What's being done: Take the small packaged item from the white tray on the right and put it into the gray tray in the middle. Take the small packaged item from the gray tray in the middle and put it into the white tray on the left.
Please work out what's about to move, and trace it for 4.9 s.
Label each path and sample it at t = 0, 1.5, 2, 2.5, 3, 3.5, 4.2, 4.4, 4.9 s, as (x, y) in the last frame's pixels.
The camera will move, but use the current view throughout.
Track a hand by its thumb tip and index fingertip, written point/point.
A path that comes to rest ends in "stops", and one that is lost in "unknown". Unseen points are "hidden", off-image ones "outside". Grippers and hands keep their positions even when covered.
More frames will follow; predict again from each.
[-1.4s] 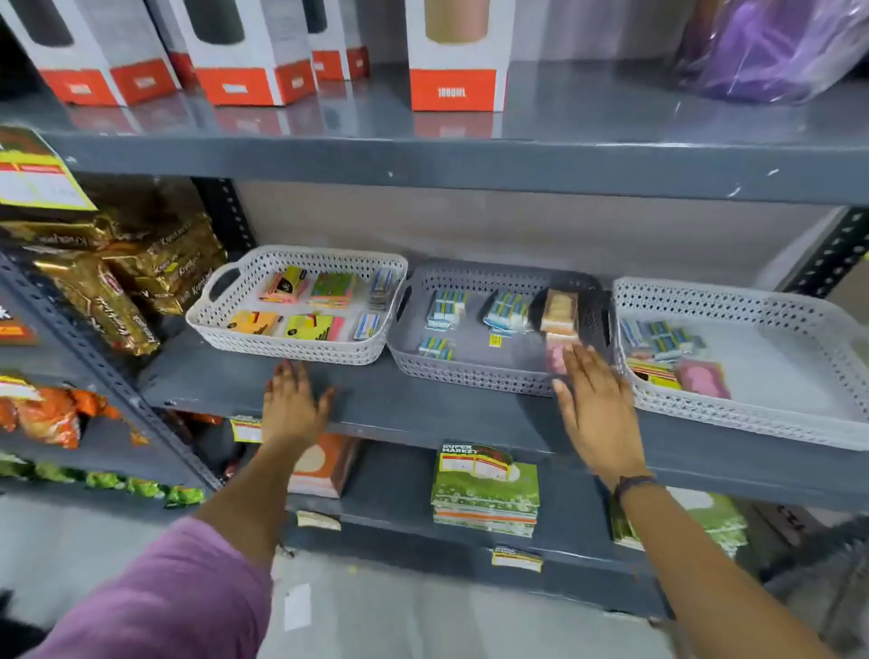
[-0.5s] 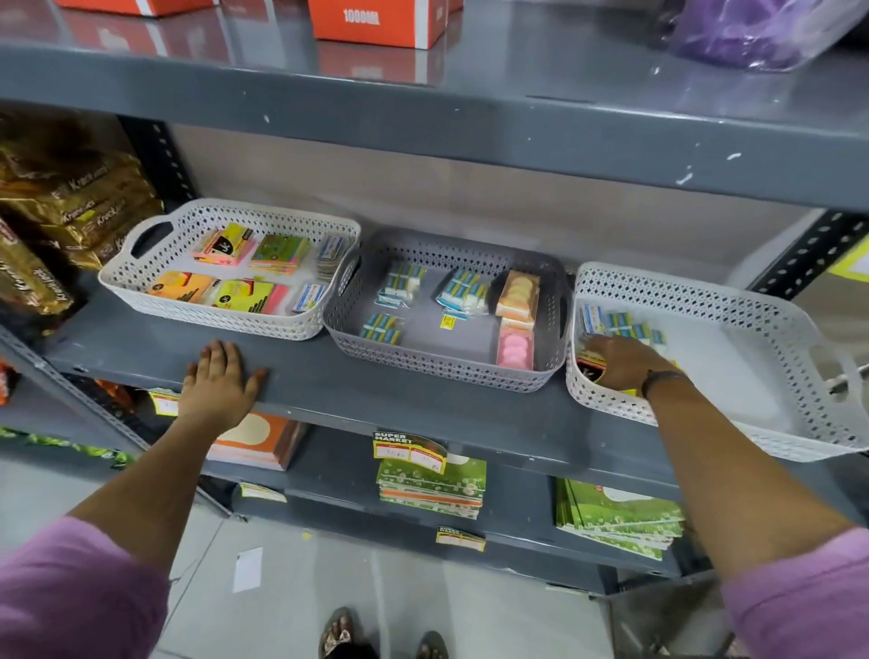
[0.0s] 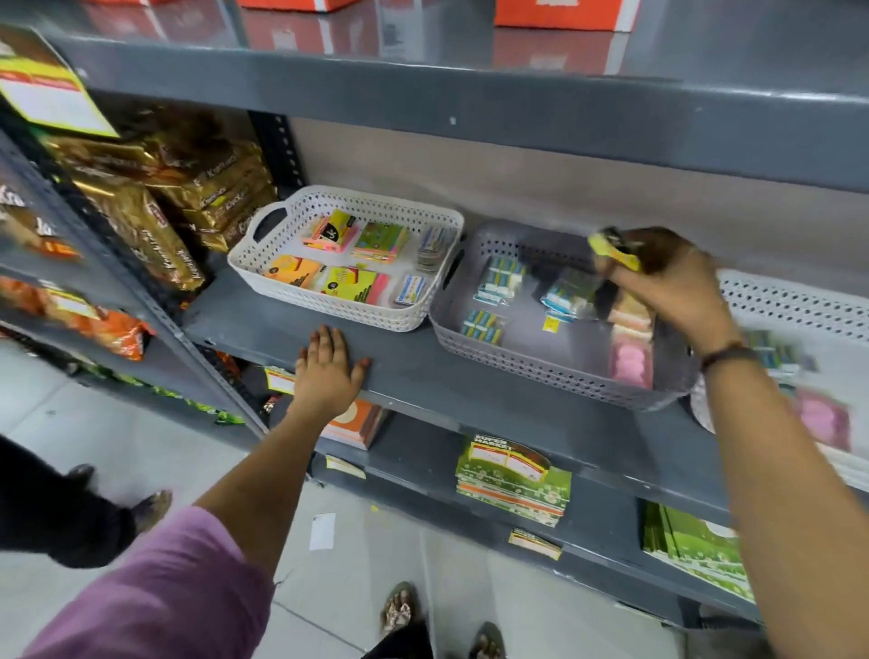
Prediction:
yellow and black sticky note pack: (615, 250) (348, 283) stops
clear pack of blue and white erasers: hidden (724, 341) (720, 334) (525, 236) (401, 287) (410, 280) stops
pink packet with round pieces: (819, 417) (819, 417) (819, 417) (819, 417) (819, 417) (819, 417) (818, 407) (804, 402) (665, 325)
left hand: (364, 356)/(333, 328) (364, 359)/(334, 331) (364, 356)/(334, 329) (365, 358)/(334, 328) (364, 354)/(334, 328) (367, 357)/(336, 328) (524, 420)/(501, 394) (522, 420)/(500, 395) (518, 417)/(500, 393)
right hand: (593, 264)/(610, 247) (745, 356)/(746, 340) (709, 350)/(738, 339) (532, 257)/(527, 226) (399, 274)/(394, 269) (468, 272)/(443, 241) (817, 404)/(830, 390) (779, 412)/(827, 398) (640, 321)/(676, 298)

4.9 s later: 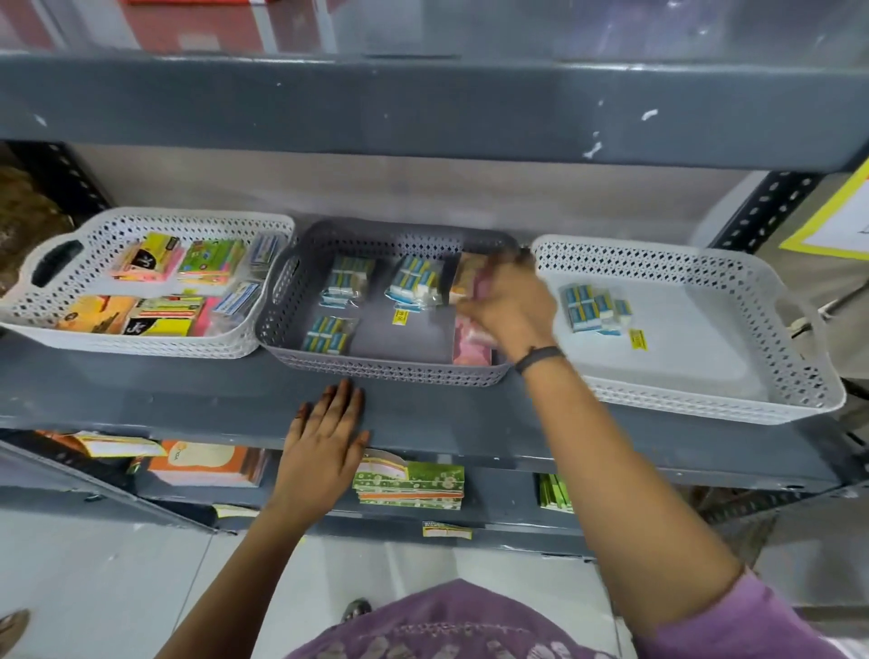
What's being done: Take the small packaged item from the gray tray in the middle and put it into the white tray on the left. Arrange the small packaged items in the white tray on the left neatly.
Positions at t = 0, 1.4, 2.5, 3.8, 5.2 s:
pink packet with round pieces: (481, 302) (479, 334) (479, 334) (479, 334) (465, 336)
blue and green striped eraser pack: (603, 311) (394, 330) (400, 342) hidden hidden
blue and green striped eraser pack: (581, 307) (581, 307) (594, 318) (399, 338) hidden
left hand: (364, 423)/(354, 400) (363, 425)/(353, 400) (363, 425)/(354, 396) (379, 303)/(380, 317) (441, 288)/(454, 314)
right hand: (460, 301)/(491, 272) (368, 326)/(398, 310) (576, 320)/(609, 307) (426, 333)/(431, 336) (476, 279)/(465, 300)

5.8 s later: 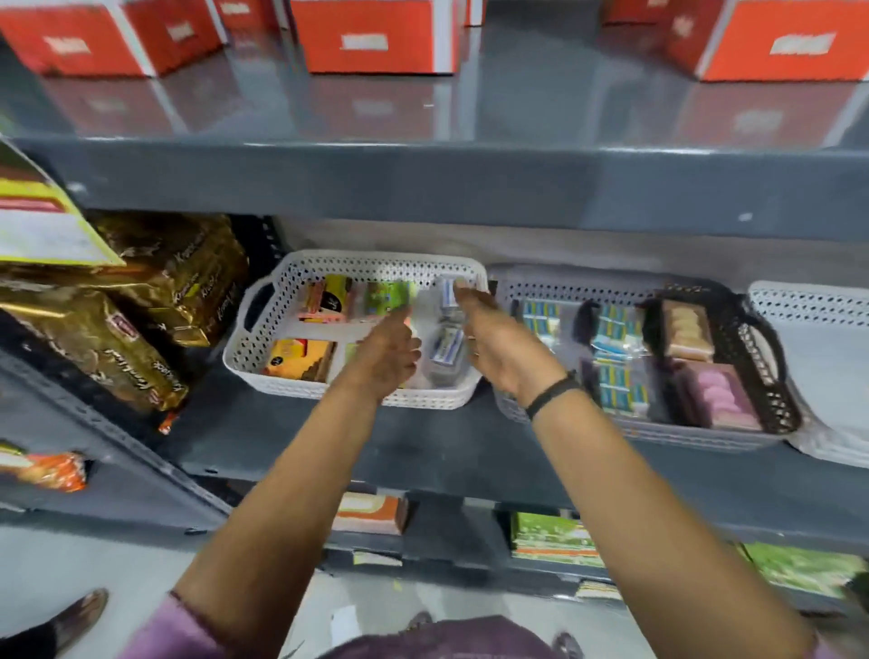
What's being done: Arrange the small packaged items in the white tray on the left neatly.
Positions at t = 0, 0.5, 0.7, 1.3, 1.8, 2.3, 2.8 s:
yellow and black sticky note pack: (353, 356) (353, 356) (353, 356) (377, 368) stops
left hand: (408, 304)/(407, 333) (431, 302)/(460, 331) (429, 296)/(451, 329) (351, 310)/(349, 348) (357, 313)/(363, 336) (346, 389)/(377, 323) (358, 390)/(373, 328)
right hand: (453, 286)/(440, 293) (445, 285)/(461, 311) (453, 284)/(471, 313) (386, 352)/(389, 331) (396, 341)/(393, 323) (384, 390)/(378, 334) (395, 388)/(390, 328)

